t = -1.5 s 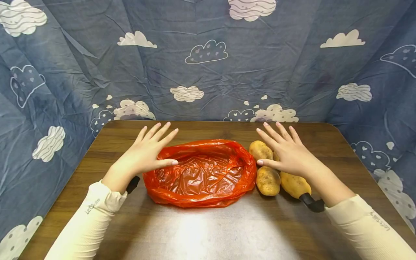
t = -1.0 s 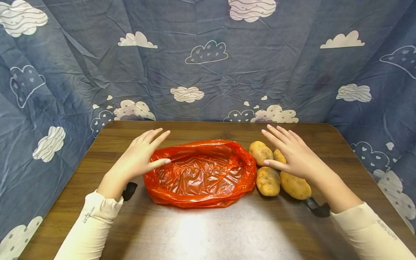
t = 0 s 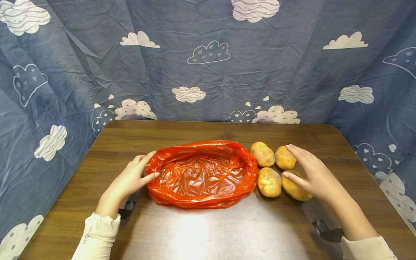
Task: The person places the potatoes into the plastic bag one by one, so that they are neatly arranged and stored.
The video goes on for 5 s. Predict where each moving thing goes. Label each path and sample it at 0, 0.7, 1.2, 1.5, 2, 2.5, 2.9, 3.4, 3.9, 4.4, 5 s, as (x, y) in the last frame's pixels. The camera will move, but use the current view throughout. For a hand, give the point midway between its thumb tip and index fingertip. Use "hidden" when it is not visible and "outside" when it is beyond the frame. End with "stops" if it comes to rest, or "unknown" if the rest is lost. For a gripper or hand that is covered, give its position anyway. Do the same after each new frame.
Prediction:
yellow potato: (297, 186) (297, 186) (296, 186) (297, 185) (298, 179) (285, 169) (270, 165) (250, 162) (230, 164) (206, 168) (187, 171)
left hand: (164, 162) (163, 169) stops
right hand: (289, 160) (300, 174) (298, 181) (299, 180) (302, 175) (290, 168) (276, 165) (257, 161) (235, 163) (210, 166) (191, 169)

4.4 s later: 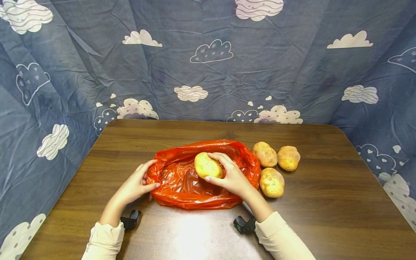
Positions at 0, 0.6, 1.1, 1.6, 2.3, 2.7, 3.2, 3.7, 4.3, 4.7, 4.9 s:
yellow potato: (209, 168) (189, 171) (178, 173) (173, 177) stops
right hand: (212, 166) (193, 169) (182, 170) (178, 173) (183, 168) (189, 167) (206, 163) (225, 164) (251, 166) (270, 171) (277, 172)

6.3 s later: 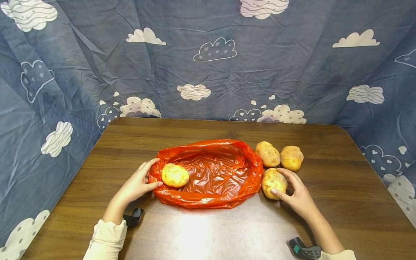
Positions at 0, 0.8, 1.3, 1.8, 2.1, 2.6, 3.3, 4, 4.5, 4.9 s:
yellow potato: (274, 183) (274, 180) (270, 178) (257, 173) (250, 171) (237, 168) (215, 166) (200, 167) (197, 172) (197, 173)
right hand: (279, 179) (281, 177) (278, 176) (264, 173) (256, 171) (242, 168) (220, 164) (203, 164) (201, 169) (202, 169)

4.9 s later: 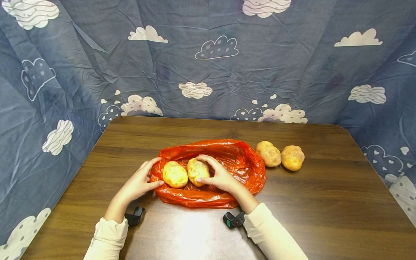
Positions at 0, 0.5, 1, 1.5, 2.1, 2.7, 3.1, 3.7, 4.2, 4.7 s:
right hand: (203, 168) (206, 166) (212, 164) (229, 160) (256, 155) (281, 150) (294, 150) (299, 154) stops

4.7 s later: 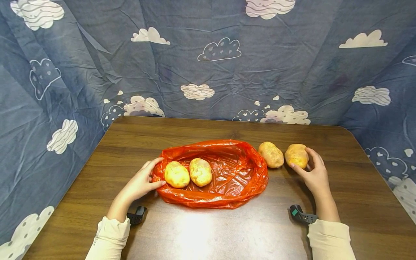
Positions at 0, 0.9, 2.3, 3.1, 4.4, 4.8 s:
yellow potato: (296, 157) (290, 148) (244, 159) (224, 171) (220, 173) (221, 173)
right hand: (303, 156) (297, 150) (253, 162) (231, 172) (230, 172) (236, 166)

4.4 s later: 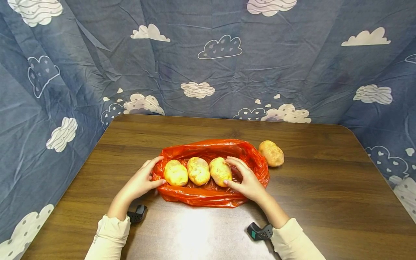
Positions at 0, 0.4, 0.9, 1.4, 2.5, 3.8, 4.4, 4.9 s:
yellow potato: (272, 154) (272, 154) (272, 154) (272, 154) (272, 154) (272, 150) (268, 151) (256, 157)
right hand: (230, 171) (237, 165) (253, 156) (273, 150) (282, 152) (282, 152) (279, 155) (268, 161)

